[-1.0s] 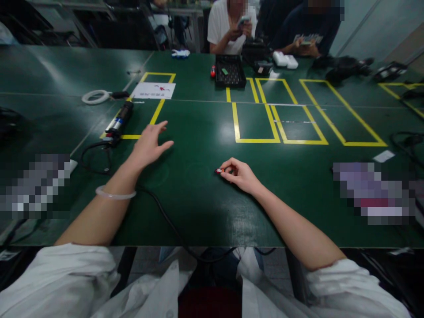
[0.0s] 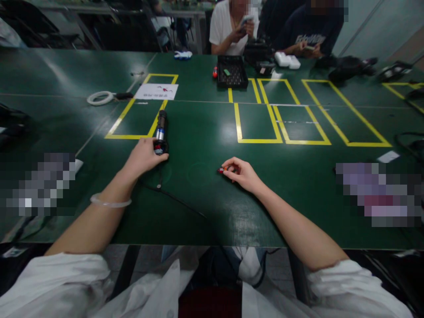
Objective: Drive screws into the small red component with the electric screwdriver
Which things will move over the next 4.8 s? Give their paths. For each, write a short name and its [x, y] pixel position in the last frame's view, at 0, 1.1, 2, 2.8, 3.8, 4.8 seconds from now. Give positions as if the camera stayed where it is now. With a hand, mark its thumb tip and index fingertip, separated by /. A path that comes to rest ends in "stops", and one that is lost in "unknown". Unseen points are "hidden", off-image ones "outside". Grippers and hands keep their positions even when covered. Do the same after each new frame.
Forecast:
black and blue electric screwdriver: [160, 133] [221, 151] [179, 135] [135, 122] stops
small red component: [221, 170] [220, 170] [173, 155] [130, 139] [200, 154] [219, 172]
left hand: [168, 155]/[158, 141] [218, 179]/[217, 159] [178, 156]/[171, 141] [136, 143]/[124, 126] [200, 155]/[199, 143] [219, 174]/[221, 157]

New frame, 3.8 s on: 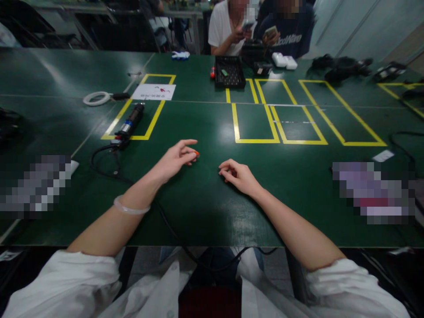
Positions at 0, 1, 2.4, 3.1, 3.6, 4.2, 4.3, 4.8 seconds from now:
black and blue electric screwdriver: [131, 123] [131, 123] [130, 123] [200, 148] [216, 151] [222, 150] [223, 149] [217, 145]
small red component: [197, 155] [216, 172] [217, 174] [216, 171] [219, 170] [219, 171] [219, 170] [207, 166]
left hand: [196, 155]/[196, 144] [215, 174]/[217, 157] [138, 139]/[123, 134] [201, 172]/[197, 154] [214, 177]/[213, 159] [218, 175]/[215, 158] [220, 173]/[216, 157] [209, 168]/[205, 149]

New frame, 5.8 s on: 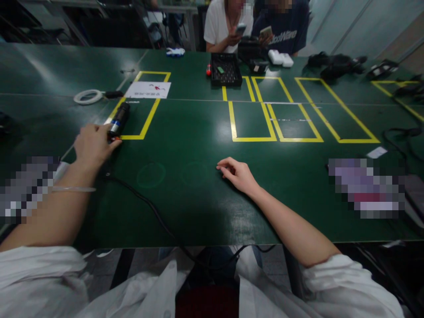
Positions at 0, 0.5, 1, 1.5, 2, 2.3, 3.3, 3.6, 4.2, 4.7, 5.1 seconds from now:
black and blue electric screwdriver: [118, 122] [106, 122] [106, 122] [106, 122] [106, 122] [106, 122] [115, 123] [132, 128] [199, 150] [208, 154] [211, 152]
small red component: [116, 139] [161, 153] [216, 169] [216, 168] [214, 167] [214, 169] stops
left hand: [122, 139]/[112, 127] [134, 133]/[130, 126] [219, 171]/[220, 161] [216, 174]/[223, 159] [213, 170]/[218, 153] [208, 164]/[211, 147] [125, 145]/[113, 135] [145, 151]/[135, 140] [204, 176]/[202, 154] [211, 179]/[209, 157] [214, 174]/[209, 157]
right hand: [221, 169]/[218, 167] [220, 170]/[217, 167] [216, 176]/[216, 171] [217, 167]/[220, 173] [214, 172]/[218, 166] [215, 173]/[218, 170] [215, 174]/[214, 168] [214, 174]/[215, 169] [217, 173]/[218, 172] [215, 175]/[214, 176] [219, 174]/[215, 172]

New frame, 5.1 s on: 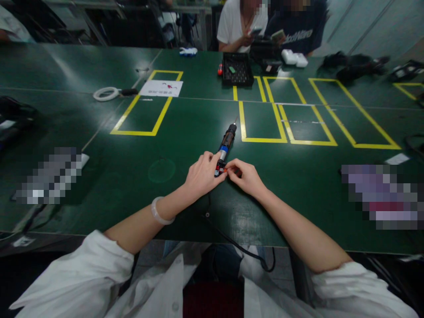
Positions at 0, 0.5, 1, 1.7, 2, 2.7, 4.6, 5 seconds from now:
black and blue electric screwdriver: [225, 149] [197, 138] [144, 121] [141, 117] [141, 119] [141, 119] hidden [157, 126]
small red component: [225, 170] [192, 157] [192, 153] [193, 148] [193, 145] [227, 168] stops
left hand: [224, 172]/[220, 155] [195, 159]/[190, 142] [146, 139]/[137, 126] [137, 129]/[134, 126] [194, 144]/[194, 134] [225, 170]/[228, 155] unknown

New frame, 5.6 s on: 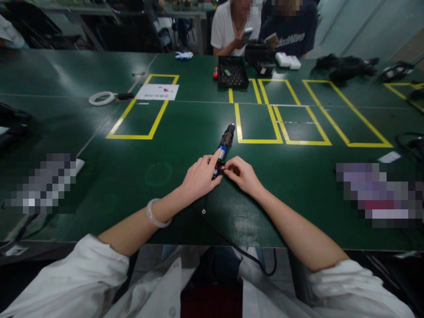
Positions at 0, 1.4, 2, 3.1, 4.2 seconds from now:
black and blue electric screwdriver: [223, 150] [175, 132] [137, 124] stops
small red component: [223, 169] [168, 149] [135, 138] [223, 172] [221, 170]
left hand: [219, 175]/[220, 150] [173, 151]/[163, 133] [141, 141]/[125, 122] [223, 172]/[225, 156] [222, 174]/[226, 150]

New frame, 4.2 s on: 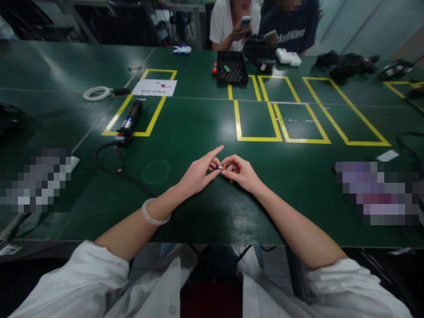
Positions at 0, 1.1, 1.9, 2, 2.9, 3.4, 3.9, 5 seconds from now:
black and blue electric screwdriver: [130, 121] [149, 126] [220, 149] [219, 150] [214, 144] [156, 127] [126, 120] [125, 121]
small red component: [220, 168] [220, 168] [221, 168] [220, 169] [205, 163] hidden hidden [223, 170]
left hand: [221, 172]/[225, 148] [157, 151]/[143, 126] [217, 177]/[219, 148] [217, 177]/[218, 148] [207, 165]/[201, 140] [157, 148]/[141, 126] [135, 139]/[113, 121] [223, 170]/[223, 151]

